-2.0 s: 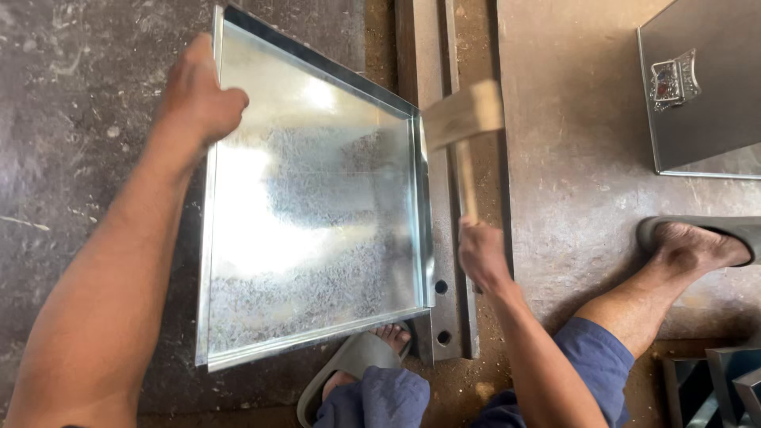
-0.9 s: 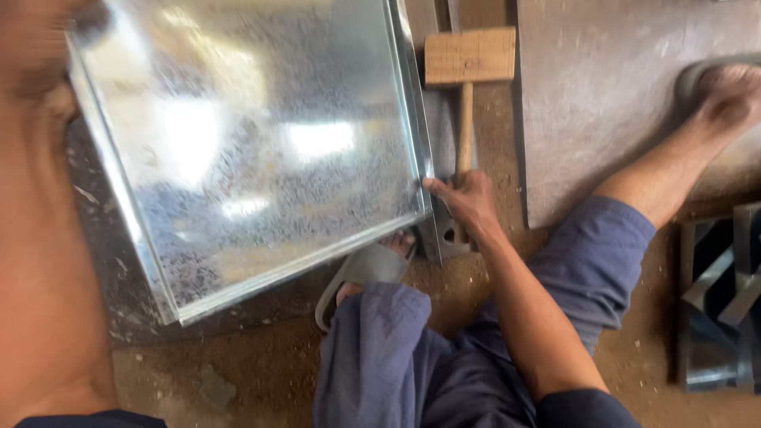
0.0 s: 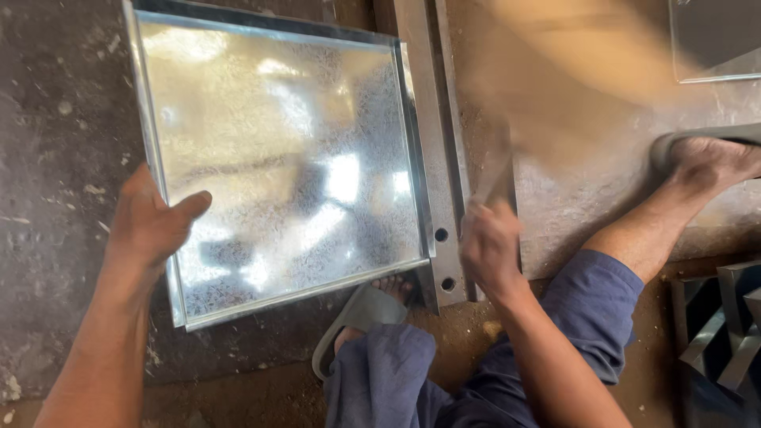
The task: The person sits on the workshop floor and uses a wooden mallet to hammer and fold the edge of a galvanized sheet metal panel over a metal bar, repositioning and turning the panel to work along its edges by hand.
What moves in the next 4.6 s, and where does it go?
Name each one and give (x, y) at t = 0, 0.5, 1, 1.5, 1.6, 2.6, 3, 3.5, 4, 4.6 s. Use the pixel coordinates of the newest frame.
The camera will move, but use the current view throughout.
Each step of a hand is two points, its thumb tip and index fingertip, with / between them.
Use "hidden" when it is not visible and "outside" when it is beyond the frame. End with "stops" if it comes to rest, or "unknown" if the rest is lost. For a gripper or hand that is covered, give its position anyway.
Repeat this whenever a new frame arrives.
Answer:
galvanized sheet metal panel: (285, 164) (277, 164) (286, 156) (291, 159) (290, 160) (293, 159) (292, 159) (298, 159) stops
wooden mallet: (565, 83) (474, 134) (603, 241) (508, 231) (493, 250) (523, 165) (484, 117) (527, 54) (465, 29) (459, 23)
left hand: (208, 201)/(192, 163) (201, 202)/(188, 164) (215, 202)/(201, 178) (222, 197)/(207, 176) (222, 198)/(207, 175) (225, 190)/(201, 164) (222, 189)/(202, 164) (222, 185)/(205, 164) stops
right hand: (473, 200)/(468, 213) (477, 247)/(475, 272) (496, 300)/(499, 292) (493, 320)/(481, 341) (488, 330)/(480, 343) (491, 254)/(475, 284) (469, 214)/(472, 239) (486, 167)/(476, 200) (466, 142)/(462, 178) (463, 122)/(461, 159)

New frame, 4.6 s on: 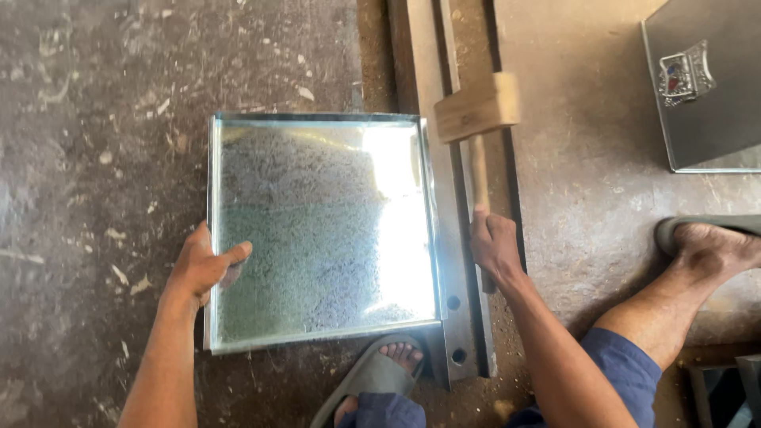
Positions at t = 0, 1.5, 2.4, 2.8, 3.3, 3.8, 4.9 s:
galvanized sheet metal panel: (323, 229) (329, 230) (335, 237) (331, 236) (331, 229) (329, 245) (333, 246)
wooden mallet: (477, 119) (499, 303) (659, 366) (499, 321) (489, 277) (467, 200) (547, 131)
left hand: (247, 247)/(231, 224) (435, 236)/(441, 224) (437, 239)/(437, 234) (436, 241)/(436, 235) (431, 225)/(433, 211) (431, 243)/(434, 237) (437, 245)/(438, 239)
right hand: (479, 203)/(476, 237) (492, 397)/(486, 419) outside outside (495, 351)/(488, 382) (469, 261)/(462, 291) (499, 224)/(483, 245)

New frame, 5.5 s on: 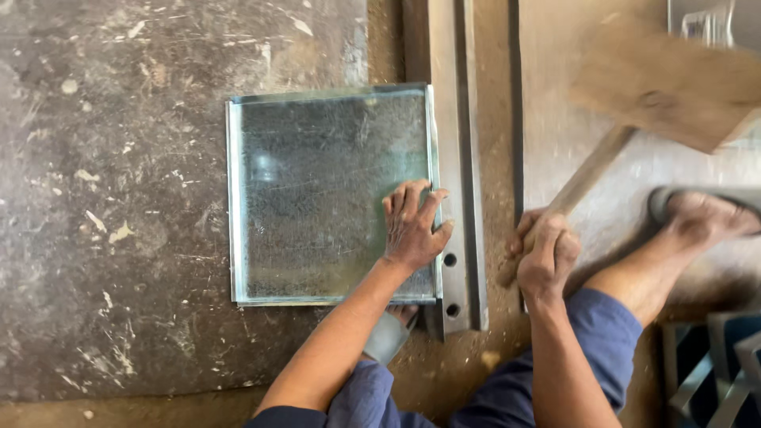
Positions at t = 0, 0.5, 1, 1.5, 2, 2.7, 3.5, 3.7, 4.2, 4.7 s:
wooden mallet: (660, 101) (475, 154) (558, 191) (553, 268) (594, 286) (492, 259) (623, 216) (521, 192) (577, 160) (564, 133)
left hand: (446, 221)/(442, 196) (442, 224)/(444, 212) (412, 195)/(400, 162) (415, 202)/(400, 166) (418, 202)/(400, 165) (419, 201)/(402, 163) stops
right hand: (547, 221)/(519, 233) (494, 241)/(485, 265) (514, 292)/(498, 307) (511, 364)/(491, 359) (525, 367)/(504, 382) (506, 340)/(497, 363) (534, 292)/(513, 300) (503, 277)/(492, 298) (515, 237)/(498, 257) (506, 215)/(497, 232)

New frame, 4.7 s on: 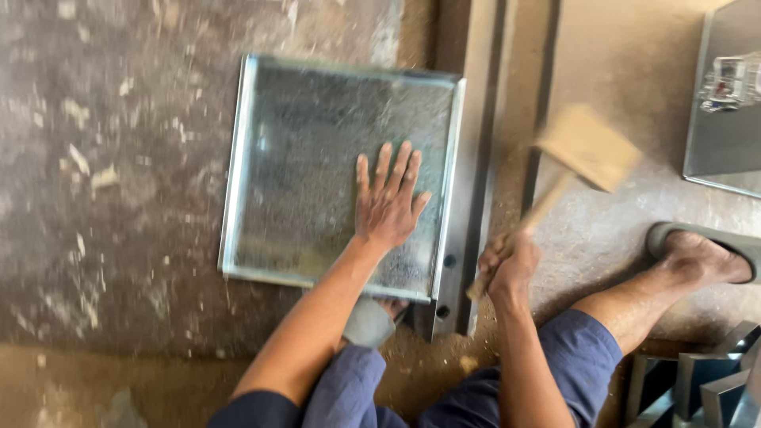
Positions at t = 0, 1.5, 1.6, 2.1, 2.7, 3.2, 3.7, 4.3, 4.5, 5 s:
galvanized sheet metal panel: (341, 178) (409, 136) (395, 143) (389, 140) (360, 154) (343, 155) (288, 165) (297, 165) (297, 160) (294, 148)
wooden mallet: (583, 157) (567, 225) (567, 225) (567, 225) (567, 225) (567, 225) (567, 225) (508, 266) (495, 271) (669, 349)
left hand: (427, 194)/(415, 152) (364, 239)/(412, 235) (353, 250)/(392, 238) (351, 242)/(361, 242) (393, 299)/(396, 295) (444, 284)/(444, 270) (430, 273)/(430, 271) (425, 269)/(427, 271) (426, 271)/(427, 274) (428, 266)/(429, 265)
right hand: (511, 229)/(498, 243) (532, 325)/(528, 321) (533, 314)/(527, 312) (474, 200)/(480, 230) (453, 214)/(455, 237) (447, 202)/(451, 229) (507, 258)/(526, 273) (476, 345)/(470, 364) (482, 367)/(467, 384) (520, 368)/(496, 380)

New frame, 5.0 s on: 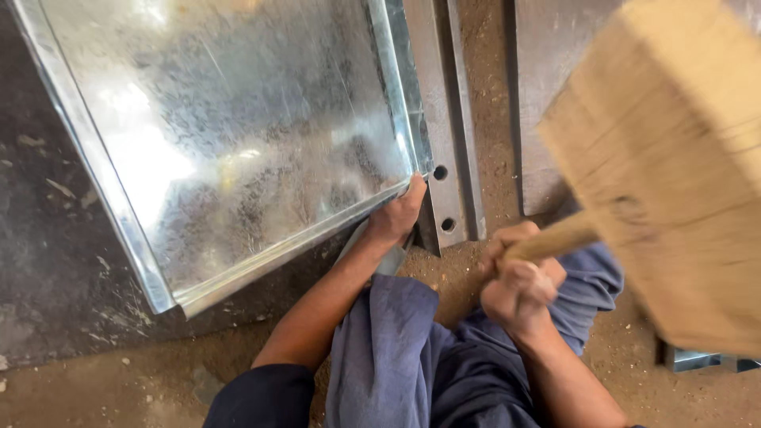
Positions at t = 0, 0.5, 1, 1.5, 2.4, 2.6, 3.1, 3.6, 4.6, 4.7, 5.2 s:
galvanized sheet metal panel: (238, 101) (235, 89) (226, 101) (227, 89) (290, 66) (284, 64) (285, 87) (289, 88) (280, 89) (280, 87) (274, 82)
wooden mallet: (666, 184) (470, 143) (598, 153) (479, 126) (469, 63) (468, 64) (491, 40) (474, 29) (600, 1) (484, 60) outside
left hand: (417, 179)/(417, 178) (410, 179)/(412, 175) (410, 179)/(410, 175) (413, 187)/(415, 182) outside outside outside outside outside outside outside
right hand: (511, 250)/(494, 267) (486, 237)/(481, 260) (505, 243)/(485, 260) (482, 222)/(479, 249) (423, 155)/(429, 169) (425, 158)/(427, 170) (465, 145)/(471, 167) (466, 136)/(478, 158) (508, 155)/(500, 187) (494, 168)/(496, 200) (480, 102)/(469, 133)

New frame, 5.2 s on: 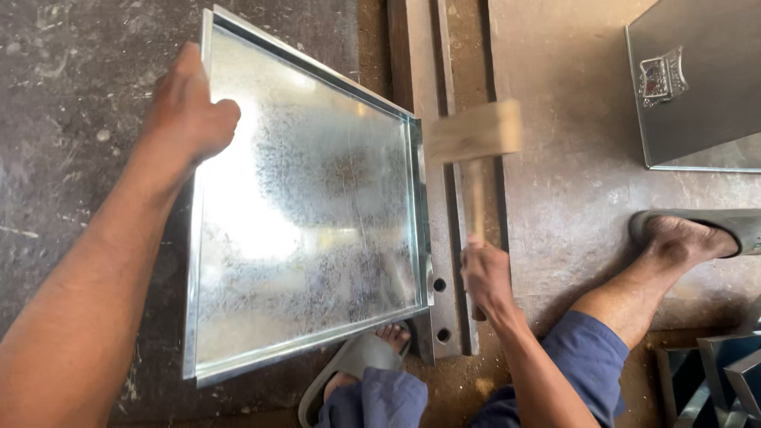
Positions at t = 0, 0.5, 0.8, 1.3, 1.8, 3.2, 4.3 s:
galvanized sheet metal panel: (312, 202) (311, 215) (314, 216) (314, 223) (307, 227) (306, 216) (304, 218)
wooden mallet: (473, 143) (603, 115) (561, 114) (461, 206) (469, 206) (463, 258) (466, 317)
left hand: (222, 105)/(206, 62) (234, 137)/(218, 105) (234, 148)/(224, 122) (245, 154)/(229, 118) (247, 263)/(238, 241) (241, 256)/(235, 231) (240, 256)/(232, 232)
right hand: (470, 236)/(461, 259) (489, 218)/(469, 237) (488, 219)/(469, 246) (430, 278)/(455, 306) (429, 290)/(445, 310) (474, 346)/(470, 368) (470, 396)/(467, 413)

